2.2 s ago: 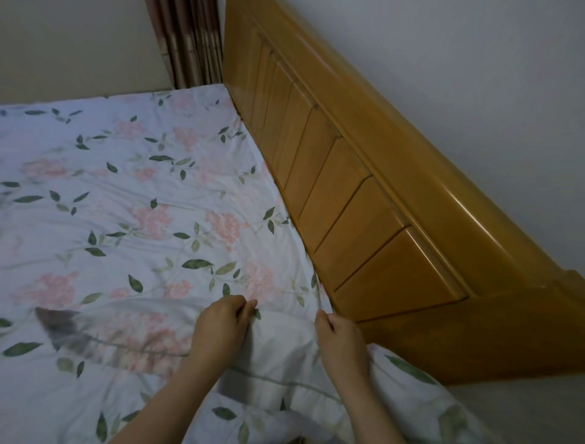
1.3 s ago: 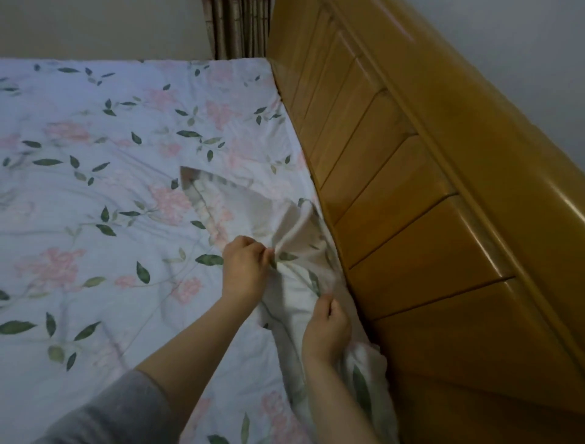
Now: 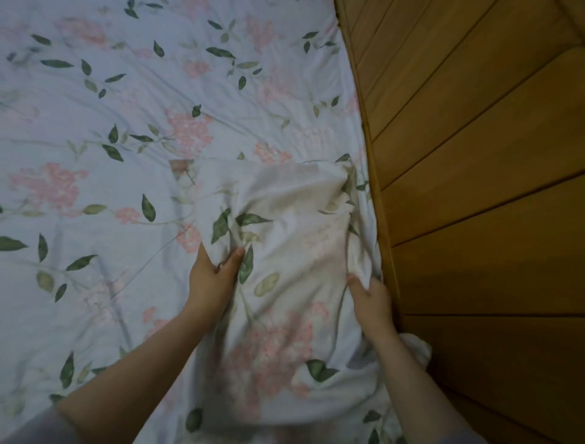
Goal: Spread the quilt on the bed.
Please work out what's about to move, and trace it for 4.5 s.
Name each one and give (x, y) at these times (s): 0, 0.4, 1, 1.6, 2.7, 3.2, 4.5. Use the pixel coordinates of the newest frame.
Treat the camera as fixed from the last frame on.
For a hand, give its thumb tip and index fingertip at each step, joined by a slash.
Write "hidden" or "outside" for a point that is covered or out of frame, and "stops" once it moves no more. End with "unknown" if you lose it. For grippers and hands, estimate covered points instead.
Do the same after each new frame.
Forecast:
floral pillow: (288, 298) (289, 252) (283, 271) (281, 286) outside outside hidden
left hand: (240, 245)/(222, 225) (246, 243)/(205, 236) (256, 385)/(248, 375) (238, 407)/(241, 406) (250, 401)/(257, 386) unknown
right hand: (350, 270)/(347, 276) (365, 261)/(382, 264) (334, 370)/(340, 373) (327, 381)/(325, 386) (352, 406)/(360, 372) unknown

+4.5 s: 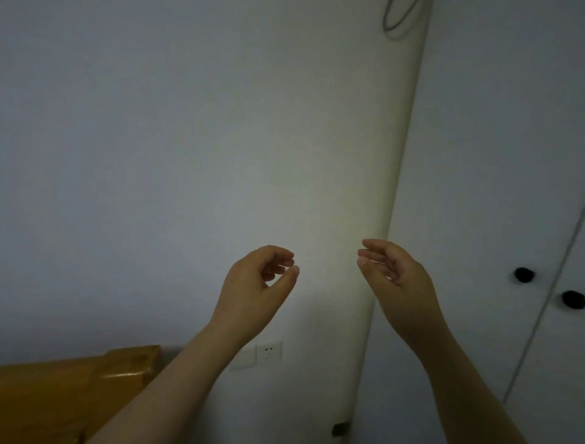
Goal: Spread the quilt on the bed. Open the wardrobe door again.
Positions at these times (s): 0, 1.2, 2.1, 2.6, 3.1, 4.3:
white wardrobe door with black knob: (562, 357) (562, 357) outside outside (570, 235) hidden
left hand: (295, 265)/(297, 256) (544, 249)/(552, 238) (520, 253)/(544, 219) (520, 260)/(542, 220) (511, 291)/(538, 276) outside
right hand: (363, 257)/(362, 241) outside (556, 289)/(566, 281) (539, 298)/(542, 291) (496, 318)/(527, 336) unknown

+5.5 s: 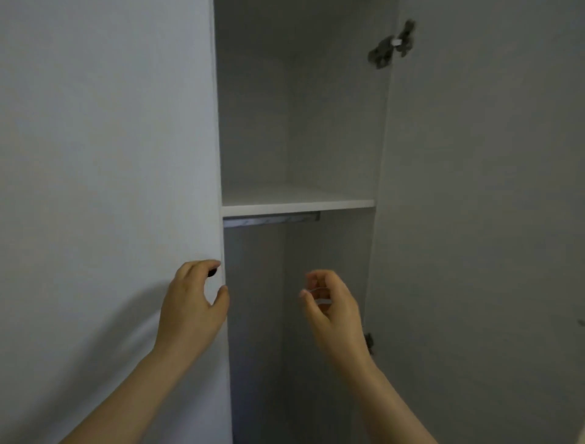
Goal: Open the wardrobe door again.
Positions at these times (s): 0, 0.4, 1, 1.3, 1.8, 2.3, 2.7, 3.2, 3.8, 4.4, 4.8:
white wardrobe door with black knob: (110, 220) (110, 220) (166, 233) (166, 244) (57, 294) outside hidden hidden outside stops
left hand: (223, 287)/(220, 263) (213, 282)/(204, 255) (222, 284)/(221, 275) (209, 319)/(215, 313) outside unknown
right hand: (303, 290)/(304, 280) (275, 269)/(273, 261) (267, 290)/(268, 279) (243, 282)/(240, 276) (127, 349)/(99, 324) unknown

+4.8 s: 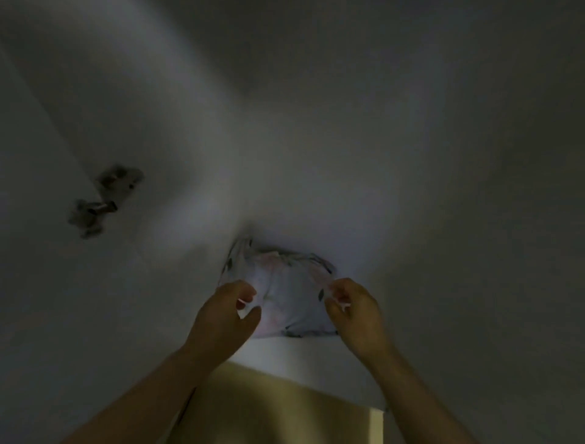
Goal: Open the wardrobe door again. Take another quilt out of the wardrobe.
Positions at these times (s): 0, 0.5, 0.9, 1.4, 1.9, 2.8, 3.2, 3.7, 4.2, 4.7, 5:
floral pillow: (279, 293) (279, 293) (279, 293) (271, 298) (269, 297) (268, 310) (263, 304) outside hidden hidden hidden
left hand: (258, 308)/(255, 295) (266, 323)/(261, 309) (266, 334)/(261, 321) (260, 337)/(258, 308) (261, 322)/(255, 312) (261, 305)/(256, 316) (259, 279)/(238, 304) (277, 238)/(219, 292) unknown
right hand: (327, 299)/(328, 291) (311, 322)/(315, 309) (296, 327)/(302, 310) (287, 328)/(291, 303) (283, 318)/(286, 304) (296, 302)/(301, 312) (304, 283)/(317, 300) (400, 268)/(451, 317) unknown

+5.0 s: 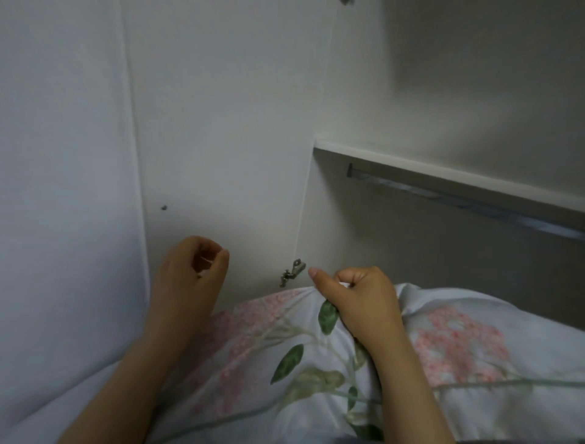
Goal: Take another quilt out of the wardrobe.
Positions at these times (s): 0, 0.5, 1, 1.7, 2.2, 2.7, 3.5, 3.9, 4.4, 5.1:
floral pillow: (306, 366) (252, 365) (273, 386) outside outside (471, 437) (429, 407) (437, 426) outside outside
white wardrobe door with black knob: (229, 160) (225, 154) (236, 169) (319, 200) (385, 189) (376, 173) (360, 167) (436, 223) stops
left hand: (223, 250)/(222, 254) (171, 241)/(157, 229) (175, 243)/(176, 257) (319, 287)/(300, 287) (433, 288)/(388, 232) (444, 281)/(421, 229) (438, 264)/(417, 226) (452, 289)/(441, 273) (519, 410)/(458, 432) outside
right hand: (312, 269)/(350, 303) (261, 273)/(293, 305) (278, 290)/(314, 320) (406, 344)/(455, 388) (506, 374)/(576, 438) (516, 362)/(565, 430) (506, 360)/(539, 430) (546, 400)/outside outside unknown

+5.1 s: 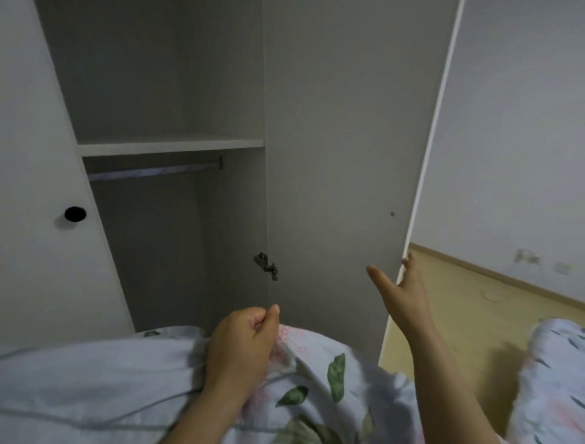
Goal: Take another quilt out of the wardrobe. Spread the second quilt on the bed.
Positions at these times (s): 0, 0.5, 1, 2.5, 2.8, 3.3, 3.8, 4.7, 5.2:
floral pillow: (288, 389) (279, 398) (213, 409) (101, 353) (118, 352) (232, 348) (369, 287) (450, 223) (477, 210)
white wardrobe door with black knob: (343, 188) (329, 189) (259, 190) (179, 168) (176, 185) (176, 185) (176, 185) hidden hidden
left hand: (278, 307)/(256, 337) (270, 310)/(249, 344) (204, 321)/(201, 361) (76, 301)/(52, 328) (94, 304)/(79, 332) (210, 293)/(195, 320) (349, 239)/(338, 261) (438, 198)/(431, 208) (469, 189)/(462, 196)
right hand: (367, 264)/(403, 248) (370, 280)/(375, 276) (253, 292)/(259, 291) (107, 256)/(118, 252) (130, 276)/(137, 268) (258, 296)/(275, 324) (393, 247)/(400, 273) (477, 202)/(483, 218) (502, 193)/(505, 207)

